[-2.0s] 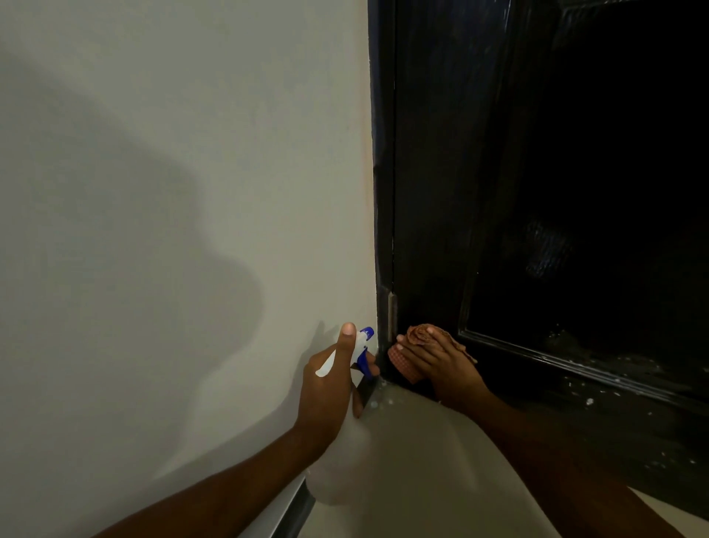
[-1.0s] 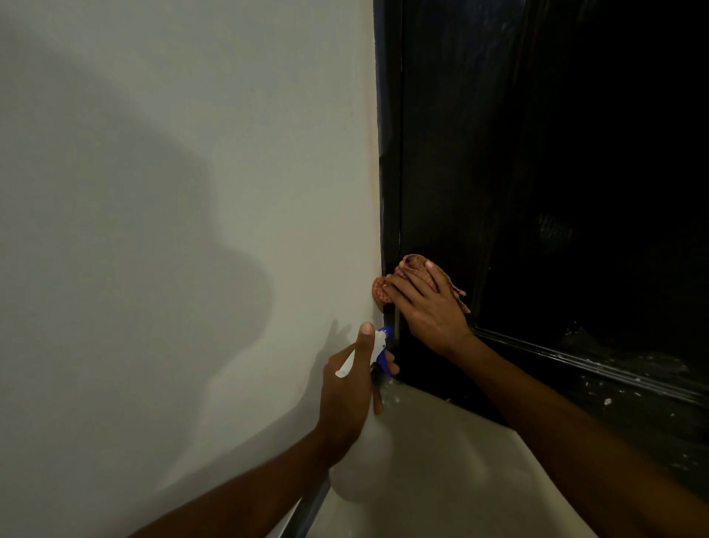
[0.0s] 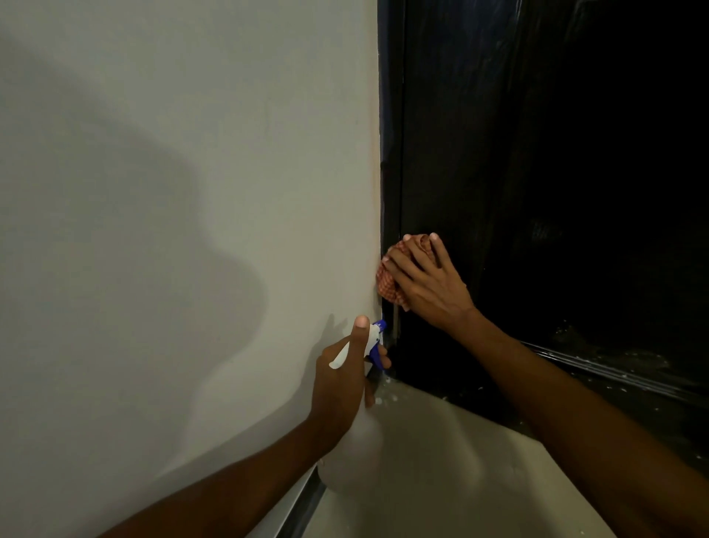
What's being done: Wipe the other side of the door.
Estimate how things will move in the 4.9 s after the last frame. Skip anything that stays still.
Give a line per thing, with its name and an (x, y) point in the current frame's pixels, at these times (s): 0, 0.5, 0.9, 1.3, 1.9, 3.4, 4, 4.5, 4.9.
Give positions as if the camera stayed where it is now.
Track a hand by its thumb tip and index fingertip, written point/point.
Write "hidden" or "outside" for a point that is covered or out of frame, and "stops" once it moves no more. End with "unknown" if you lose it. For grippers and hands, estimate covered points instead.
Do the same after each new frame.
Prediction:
white spray bottle with blue nozzle: (356, 417) (405, 412) (470, 423) (463, 431) (429, 394) (482, 444) (473, 429) (463, 424) (455, 422)
orange checked cloth: (405, 267) (511, 292) outside (656, 340) (532, 271) (691, 417) (567, 374) outside (621, 398)
left hand: (356, 325)/(380, 352) (415, 326)/(438, 359) (496, 327)/(507, 366) (482, 332)/(499, 371) (433, 304)/(453, 334) (497, 353)/(513, 384) (485, 342)/(495, 371) (474, 333)/(484, 363) (469, 332)/(476, 365)
right hand: (407, 301)/(393, 254) (529, 328)/(509, 279) (681, 379)/outside (578, 348)/(605, 309) (481, 303)/(493, 259) (626, 409)/(676, 387) (523, 385)/(539, 349) (655, 415)/outside (544, 397)/(579, 366)

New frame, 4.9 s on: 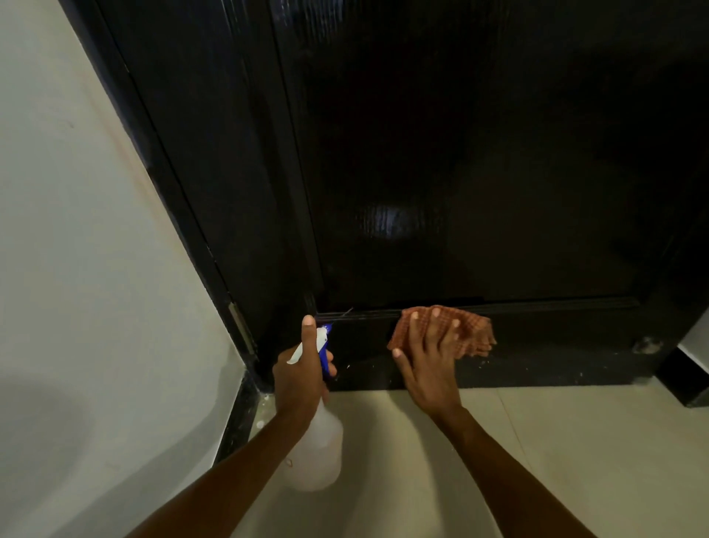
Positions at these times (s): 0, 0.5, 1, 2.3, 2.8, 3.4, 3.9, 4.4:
white spray bottle with blue nozzle: (317, 416) (295, 434) (388, 405) hidden hidden (540, 388) (531, 386) (432, 414)
orange checked cloth: (443, 329) (346, 322) (544, 320) (487, 371) (557, 362) (659, 350) (659, 347) (530, 377)
left hand: (305, 323)/(325, 351) (276, 335)/(296, 354) (385, 301)/(407, 336) unknown
right hand: (393, 353)/(410, 315) (325, 368)/(314, 324) (520, 317)/(545, 302) (522, 352)/(516, 366) unknown

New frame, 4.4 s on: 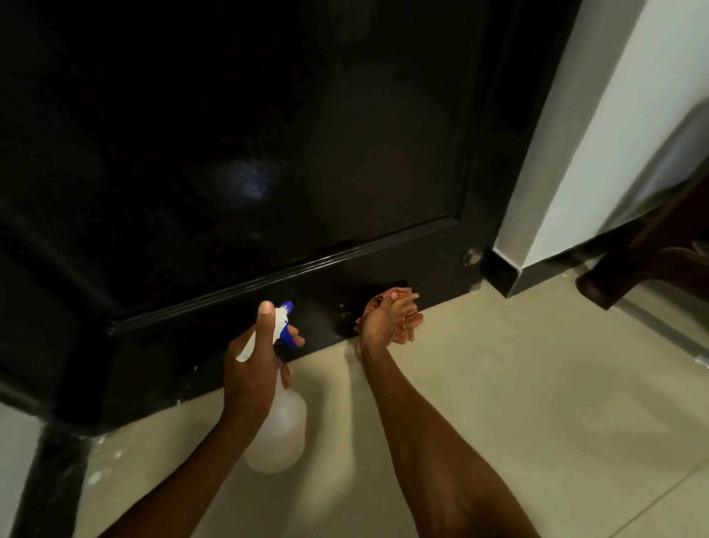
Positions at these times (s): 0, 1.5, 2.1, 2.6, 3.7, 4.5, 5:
white spray bottle with blue nozzle: (278, 397) outside outside outside (30, 534) (232, 453) (351, 199)
orange checked cloth: (391, 313) (170, 383) (258, 359) (162, 391) (172, 317) (422, 257) (509, 174)
left hand: (258, 313)/(286, 335) outside/(15, 506) (5, 467)/(80, 458) outside/(36, 475) outside/(47, 422) (212, 329)/(261, 357) outside/(386, 108)
right hand: (386, 293)/(402, 294) (161, 435)/(130, 405) (282, 391)/(247, 372) (201, 410)/(162, 407) (196, 355)/(138, 333) (430, 253)/(439, 237) (534, 178)/(498, 166)

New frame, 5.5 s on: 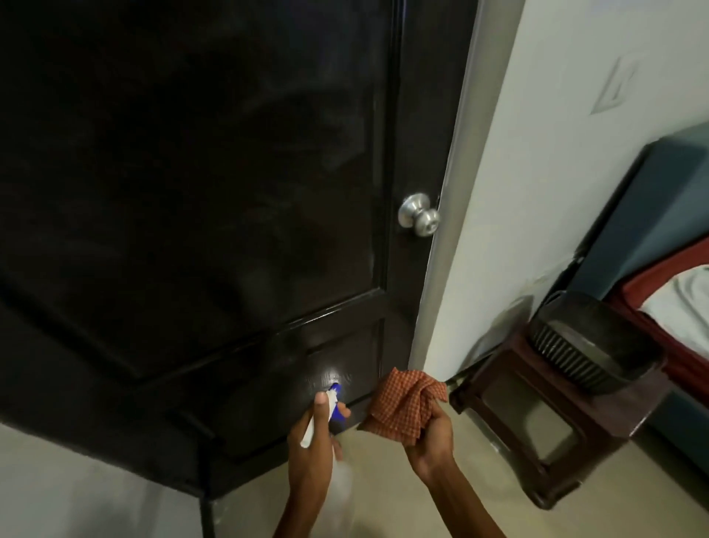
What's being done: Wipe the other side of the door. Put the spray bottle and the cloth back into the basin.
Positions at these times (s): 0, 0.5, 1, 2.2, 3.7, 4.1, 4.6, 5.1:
white spray bottle with blue nozzle: (331, 466) (425, 333) (456, 293) (451, 247) (640, 285) (689, 242) (656, 253) (631, 265)
orange checked cloth: (404, 405) (467, 258) (427, 213) (414, 209) (637, 348) (692, 340) (648, 328) (604, 335)
left hand: (320, 398)/(343, 411) (362, 290)/(383, 315) (375, 259)/(392, 283) (385, 220)/(398, 239) (566, 297)/(552, 313) (616, 274)/(586, 281) (607, 293)/(586, 294) (587, 310)/(577, 308)
right hand: (425, 404)/(406, 394) (477, 253)/(471, 244) (418, 240)/(421, 204) (395, 242)/(408, 198) (656, 342)/(649, 329) outside/(702, 327) (651, 324)/(642, 317) (602, 357)/(594, 332)

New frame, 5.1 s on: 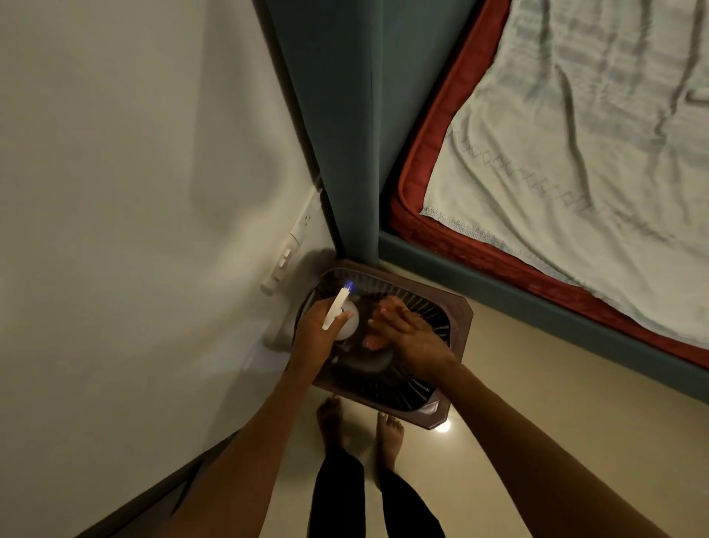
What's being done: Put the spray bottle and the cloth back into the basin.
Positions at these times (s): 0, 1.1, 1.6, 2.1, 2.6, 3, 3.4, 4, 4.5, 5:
orange checked cloth: (384, 322) (452, 338) (416, 332) (418, 363) (377, 379) (350, 390) (297, 421) (301, 397) (377, 407) (371, 409)
left hand: (349, 315)/(340, 307) (430, 375)/(426, 372) (319, 322)/(322, 311) (411, 367)/(403, 344) (352, 357)/(367, 361) (266, 409)/(286, 418) (181, 440)/(200, 420) (252, 478)/(259, 468) (371, 476)/(374, 468) (319, 412)/(312, 401)
right hand: (389, 364)/(372, 324) (472, 338)/(451, 326) (500, 324)/(488, 317) (423, 376)/(412, 346) (419, 390)/(397, 337) (426, 330)/(400, 311) (340, 326)/(330, 319) (368, 366)/(358, 363) (423, 367)/(416, 364) (420, 408)/(425, 414)

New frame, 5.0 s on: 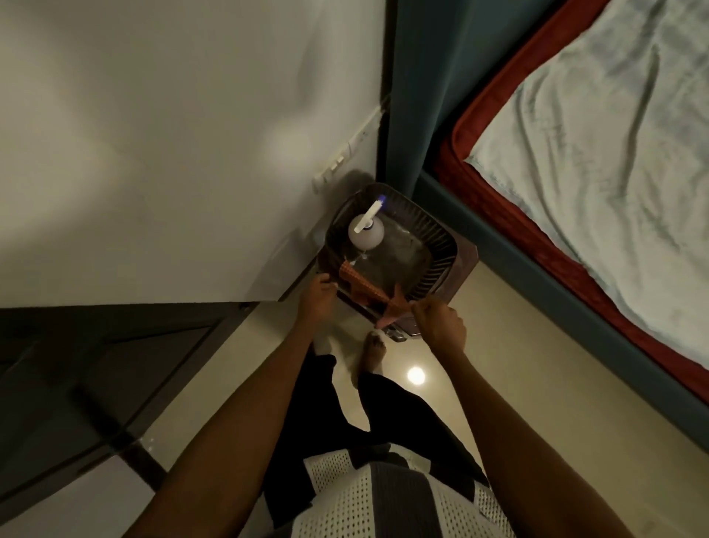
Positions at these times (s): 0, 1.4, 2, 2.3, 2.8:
orange checked cloth: (374, 295) (363, 275) stops
left hand: (335, 285)/(331, 279) (325, 241)/(326, 240) (324, 250)/(321, 253) (322, 242)/(320, 239) (317, 268)/(324, 253)
right hand: (412, 303)/(415, 310) (408, 313)/(410, 318) (405, 311)/(407, 308) (403, 324)/(411, 312) (394, 322)/(404, 298)

